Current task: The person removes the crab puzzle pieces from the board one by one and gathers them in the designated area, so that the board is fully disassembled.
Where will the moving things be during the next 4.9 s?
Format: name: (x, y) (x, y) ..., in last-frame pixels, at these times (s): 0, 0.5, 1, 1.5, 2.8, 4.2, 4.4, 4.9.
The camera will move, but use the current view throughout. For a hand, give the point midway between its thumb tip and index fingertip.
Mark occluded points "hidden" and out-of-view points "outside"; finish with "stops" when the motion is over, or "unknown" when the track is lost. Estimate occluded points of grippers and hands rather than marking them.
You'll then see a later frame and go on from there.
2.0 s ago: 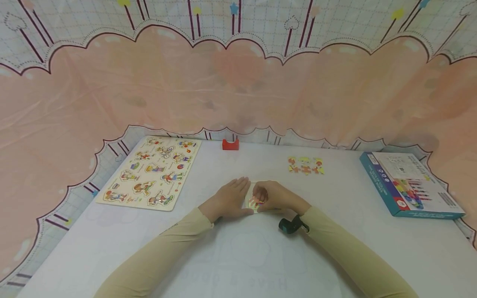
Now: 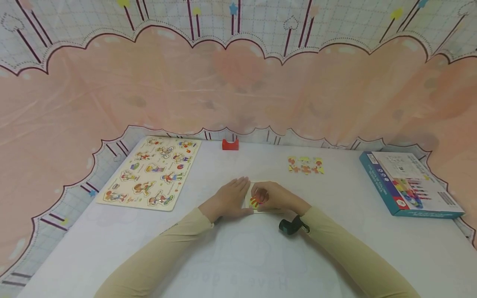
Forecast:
crab puzzle piece with red legs: (255, 201) (255, 202) (254, 202) (254, 202) (296, 176) stops
right hand: (251, 203) (250, 201) (249, 200) (250, 200) (292, 176) (291, 181) (291, 180) (273, 192)

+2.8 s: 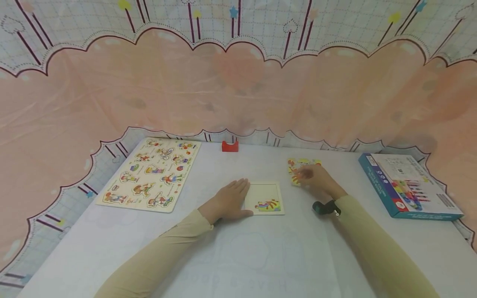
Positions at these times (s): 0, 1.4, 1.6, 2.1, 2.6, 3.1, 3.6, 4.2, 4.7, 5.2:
right hand: (291, 178) (291, 183) (291, 182) (273, 194) (260, 205) stops

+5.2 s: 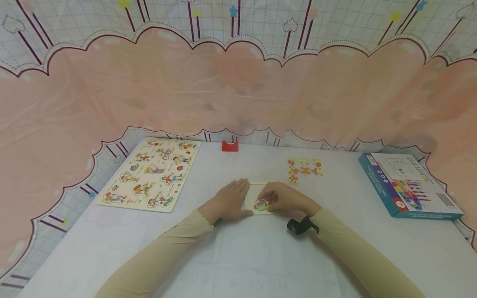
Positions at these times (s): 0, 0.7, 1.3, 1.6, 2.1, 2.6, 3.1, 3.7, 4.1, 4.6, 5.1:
crab puzzle piece with purple patch: (262, 204) (262, 204) (268, 200) (278, 196) (307, 183) (308, 180) stops
right hand: (257, 205) (258, 204) (267, 200) (277, 196) (304, 184) (307, 182) (306, 182) (305, 182) (305, 182) (306, 180) (287, 183)

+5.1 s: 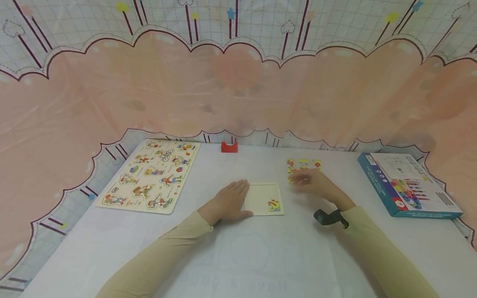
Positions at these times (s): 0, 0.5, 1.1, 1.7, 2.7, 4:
right hand: (287, 184) (269, 198) (268, 206) (267, 204) (266, 208) (264, 204)

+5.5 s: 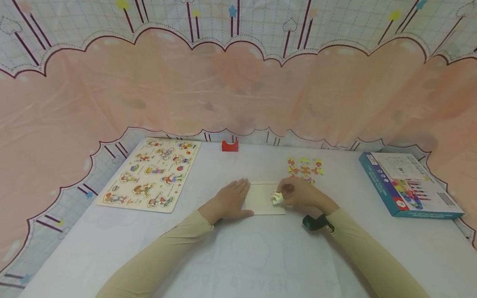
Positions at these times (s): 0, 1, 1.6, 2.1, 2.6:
crab puzzle piece with yellow corner: (277, 199) (324, 180) (320, 178) stops
right hand: (275, 199) (320, 184) stops

